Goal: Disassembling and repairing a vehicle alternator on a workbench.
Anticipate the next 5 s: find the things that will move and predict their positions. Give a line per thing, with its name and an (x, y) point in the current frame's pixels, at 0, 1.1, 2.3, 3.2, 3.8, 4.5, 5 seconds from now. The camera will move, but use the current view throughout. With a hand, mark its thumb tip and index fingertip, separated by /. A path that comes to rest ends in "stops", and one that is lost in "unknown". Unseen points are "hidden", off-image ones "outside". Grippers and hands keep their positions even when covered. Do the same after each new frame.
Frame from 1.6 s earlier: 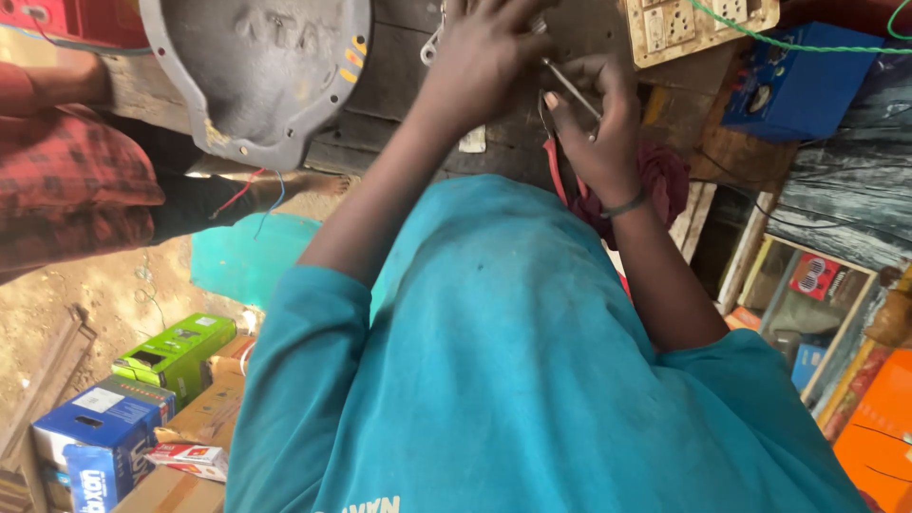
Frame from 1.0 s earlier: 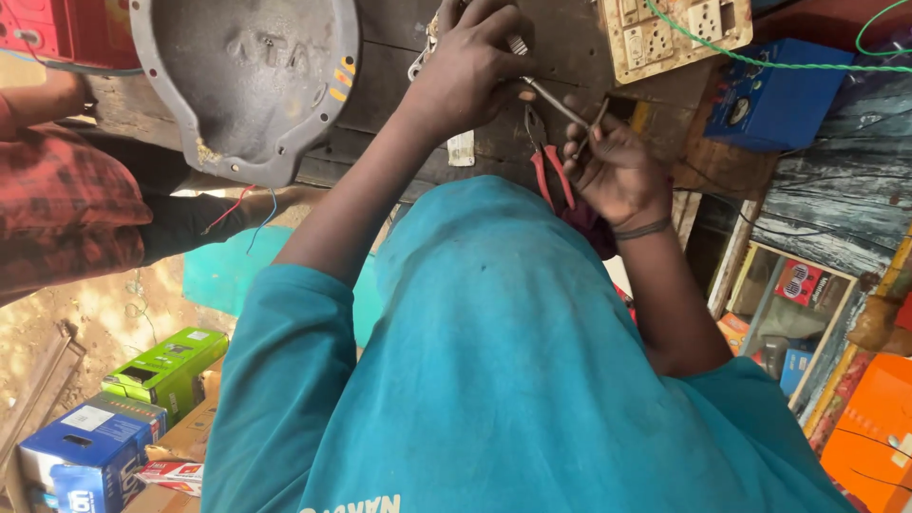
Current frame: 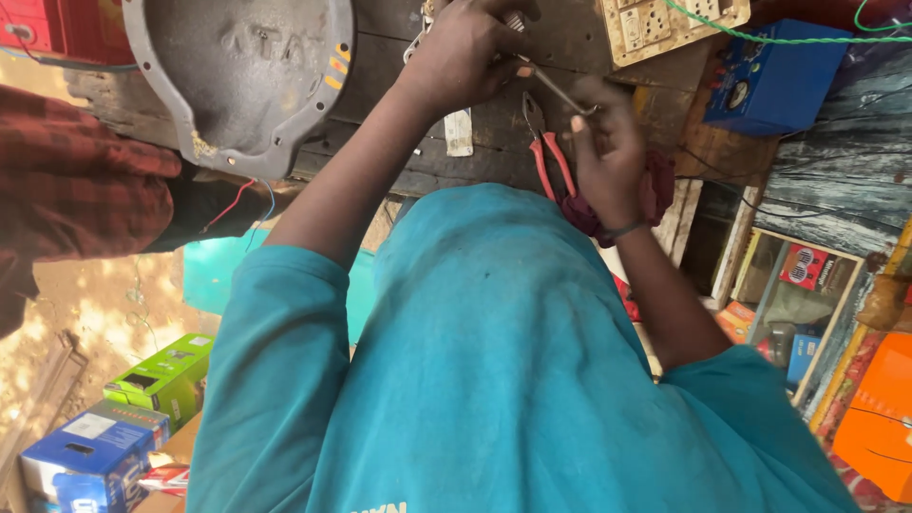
metal T-handle socket wrench: (559, 90) (564, 105) (550, 109) (553, 94) (556, 96) (565, 95) (560, 85)
left hand: (526, 76)/(532, 55) (528, 85)/(540, 68) (524, 95)/(534, 74) (524, 87)/(541, 71) (521, 81)/(543, 61) (518, 85)/(534, 67) (516, 86)/(530, 64)
right hand: (565, 128)/(568, 105) (585, 135)/(580, 117) (556, 150)/(556, 121) (568, 145)/(566, 141) (562, 141)/(567, 129) (603, 136)/(614, 97) (582, 137)/(574, 123)

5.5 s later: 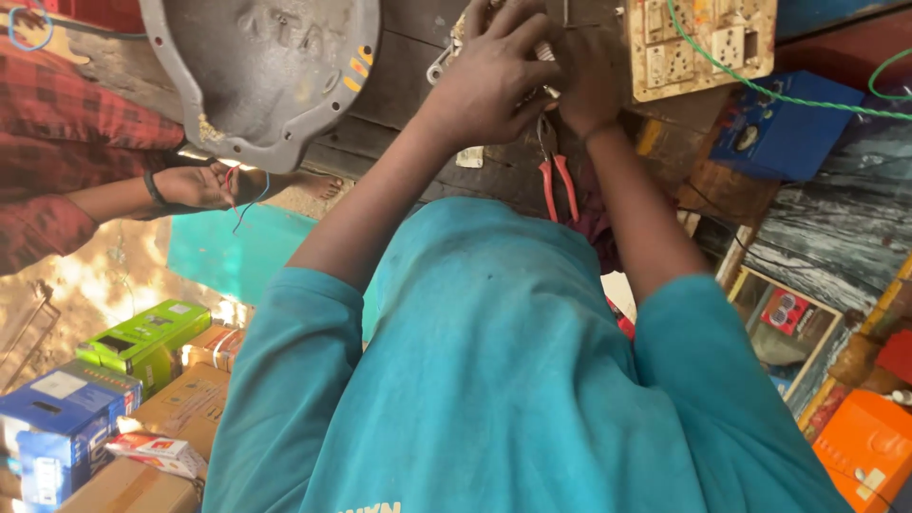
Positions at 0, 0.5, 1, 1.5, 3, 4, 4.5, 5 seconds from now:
metal T-handle socket wrench: (584, 95) (579, 86) (585, 137) (572, 132) (562, 129) (567, 119) stops
vehicle alternator: (493, 50) (475, 43) (487, 54) stops
right hand: (557, 66)/(564, 44) (584, 72)/(591, 63) (619, 167)/(629, 156) (602, 156)/(612, 147) (582, 164)/(592, 156) (602, 155)/(618, 120) (595, 157)/(613, 114) (604, 157)/(573, 116)

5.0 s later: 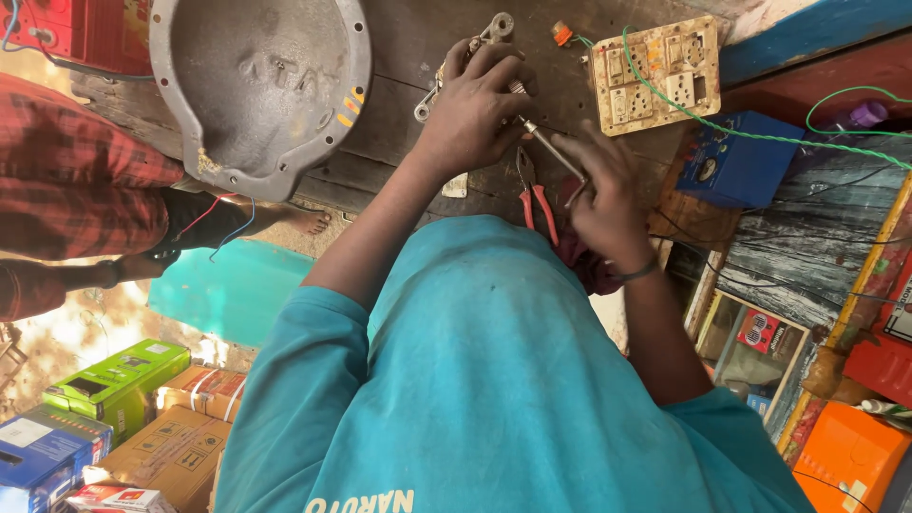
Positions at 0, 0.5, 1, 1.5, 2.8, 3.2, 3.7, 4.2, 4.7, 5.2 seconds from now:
left hand: (522, 131)/(527, 117) (526, 130)/(532, 114) (530, 130)/(531, 116) (534, 127)/(539, 101) (523, 132)/(537, 99) (527, 132)/(541, 95) (527, 128)/(540, 95) (529, 126)/(538, 96) (532, 126)/(535, 102) (532, 132)/(532, 108)
right hand: (587, 181)/(557, 143) (561, 159)/(558, 152) (554, 147)/(549, 152) (535, 125)/(546, 137) (533, 115)/(547, 127) (534, 116)/(545, 120) (533, 113)/(540, 120) (541, 110)/(553, 124) (545, 117)/(547, 130) (547, 117)/(545, 128)

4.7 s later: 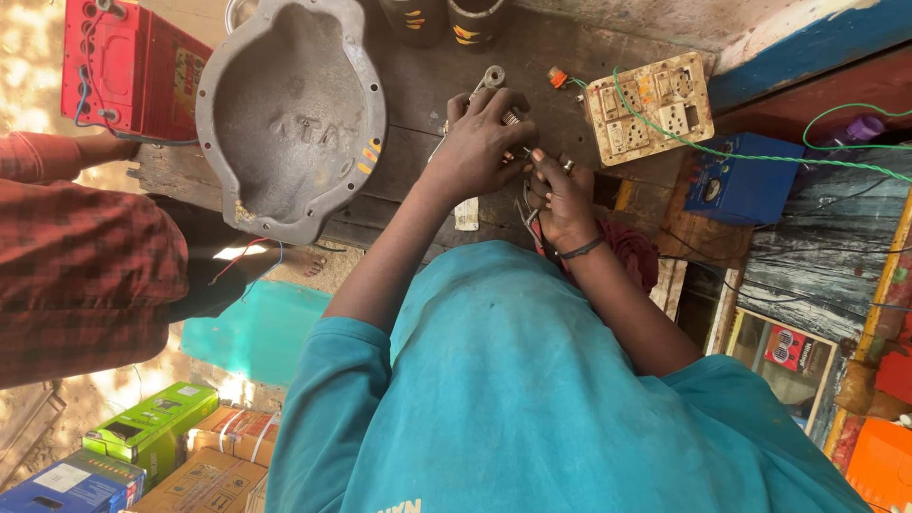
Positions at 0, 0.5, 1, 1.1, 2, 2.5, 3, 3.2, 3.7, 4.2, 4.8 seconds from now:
metal T-handle socket wrench: (551, 195) (551, 195) (562, 194) (572, 182) (590, 157) (553, 170) hidden hidden hidden hidden hidden
small metal screw: (526, 150) (530, 153) (552, 152) (549, 141) (312, 131) stops
left hand: (526, 162)/(527, 140) (526, 167)/(525, 146) (525, 164)/(527, 143) (524, 163)/(527, 139) (510, 173)/(528, 126) (513, 169)/(516, 135) (510, 173)/(504, 118) (504, 175)/(495, 120) (501, 173)/(494, 120) (494, 177)/(494, 124) (470, 183)/(451, 128)
right hand: (537, 154)/(541, 165) (540, 153)/(539, 163) (562, 151)/(568, 156) (555, 143)/(564, 146) (607, 119)/(582, 128) (543, 166)/(548, 163) (520, 148)/(526, 145) (519, 149)/(529, 151) (518, 146)/(532, 151) (520, 150)/(533, 146) (544, 197)/(551, 190)

